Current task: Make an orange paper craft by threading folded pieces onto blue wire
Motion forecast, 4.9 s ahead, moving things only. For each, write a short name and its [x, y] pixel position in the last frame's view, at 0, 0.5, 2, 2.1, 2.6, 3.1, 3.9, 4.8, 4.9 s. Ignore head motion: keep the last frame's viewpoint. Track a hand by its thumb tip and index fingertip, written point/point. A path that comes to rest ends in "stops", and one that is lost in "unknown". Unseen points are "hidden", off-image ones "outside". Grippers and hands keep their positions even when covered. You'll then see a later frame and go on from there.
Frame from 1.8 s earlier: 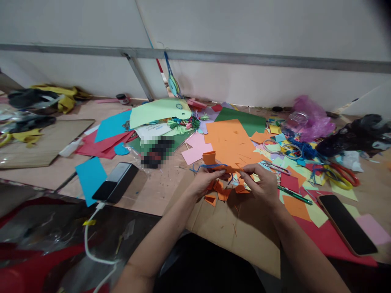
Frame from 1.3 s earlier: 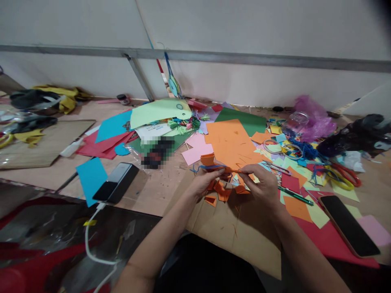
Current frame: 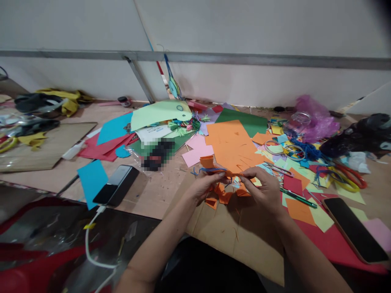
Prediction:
right hand: [243, 176]/[242, 178] [241, 177]/[240, 179] [237, 178]/[236, 182] [237, 178]/[235, 181] [241, 174]/[241, 177] [239, 175]/[238, 179] [237, 173]/[237, 179] [285, 160]/[282, 158] [280, 159]/[276, 156]

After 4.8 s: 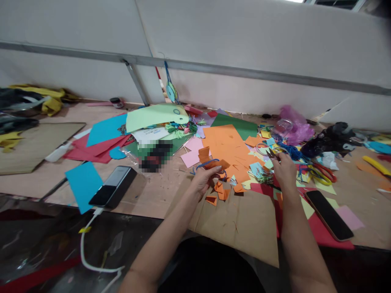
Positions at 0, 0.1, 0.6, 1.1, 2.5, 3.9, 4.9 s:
blue wire with orange paper craft: [211, 161] [211, 161] [212, 163] [214, 164] [215, 164] [217, 165] [218, 166]
small metal thread snips: [272, 155] [269, 154] [240, 163] [236, 168] [237, 169] stops
left hand: [223, 166]/[219, 164] [223, 167]/[220, 164] [225, 168]/[223, 164] [226, 170]/[224, 166] [227, 171]/[226, 167] [229, 172]/[227, 168] [230, 174]/[228, 169]
right hand: [274, 159]/[271, 157] [270, 158]/[266, 155] [242, 167]/[235, 163] [238, 172]/[236, 169] [237, 172]/[235, 170] stops

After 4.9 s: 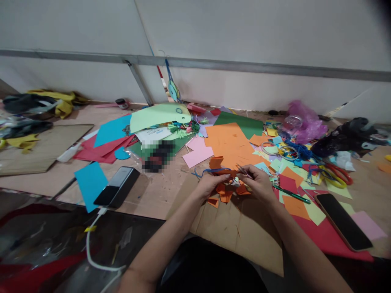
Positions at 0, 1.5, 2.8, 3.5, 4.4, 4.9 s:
folded orange paper piece: [242, 190] [241, 183] [250, 169] [242, 172] [240, 173] [239, 172]
left hand: [232, 176]/[230, 170] [225, 167]/[221, 164] [231, 175]/[228, 171] [231, 176]/[229, 171] [230, 174]/[229, 170] [229, 173]/[227, 169]
right hand: [237, 174]/[239, 174] [240, 185]/[242, 183] [248, 172]/[248, 172] [247, 174]/[243, 175] stops

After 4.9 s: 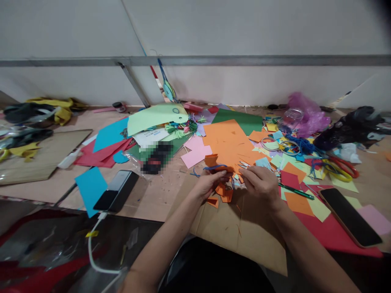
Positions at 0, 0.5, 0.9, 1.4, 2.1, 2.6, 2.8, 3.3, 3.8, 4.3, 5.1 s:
blue wire with orange paper craft: [217, 166] [218, 167] [220, 166] [221, 167] [221, 165] [219, 164] [218, 163] [216, 162] [205, 157] [211, 159] [204, 151]
small metal thread snips: [245, 165] [244, 165] [244, 164] [244, 164] [243, 165] [243, 165] [243, 165] [242, 165] [232, 178] [242, 164] hidden
folded orange paper piece: hidden hidden hidden hidden hidden hidden hidden [226, 195] [227, 196] [241, 170] [219, 150]
left hand: [228, 172]/[226, 167] [230, 174]/[228, 170] [229, 173]/[228, 169] [231, 173]/[229, 171] [232, 174]/[230, 171] [230, 171]/[226, 170] [230, 171]/[226, 169] [227, 169]/[224, 166] [215, 161]/[213, 161] [219, 163]/[219, 162] [211, 151]/[212, 148]
right hand: [245, 173]/[239, 172] [243, 173]/[241, 175] [243, 171]/[240, 169] [241, 173]/[240, 176] [239, 172]/[238, 176] [238, 172]/[240, 177] [238, 172]/[239, 177] [237, 172]/[237, 175] [234, 188]/[229, 193] [242, 170]/[242, 165] [220, 154]/[220, 146]

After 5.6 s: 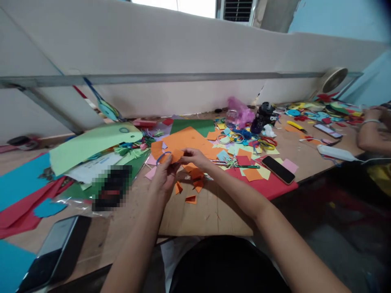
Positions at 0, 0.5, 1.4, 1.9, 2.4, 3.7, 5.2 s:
folded orange paper piece: [180, 155] [188, 151] [184, 157] [183, 157] [182, 157] [183, 160] hidden
left hand: [173, 153]/[173, 152] [176, 159]/[176, 158] [178, 161]/[178, 160] stops
right hand: [178, 158]/[180, 156] [188, 153]/[192, 151] [189, 155]/[189, 156] [188, 156]/[187, 158] [188, 156]/[187, 158] [186, 157]/[187, 159] [216, 161]/[215, 160]

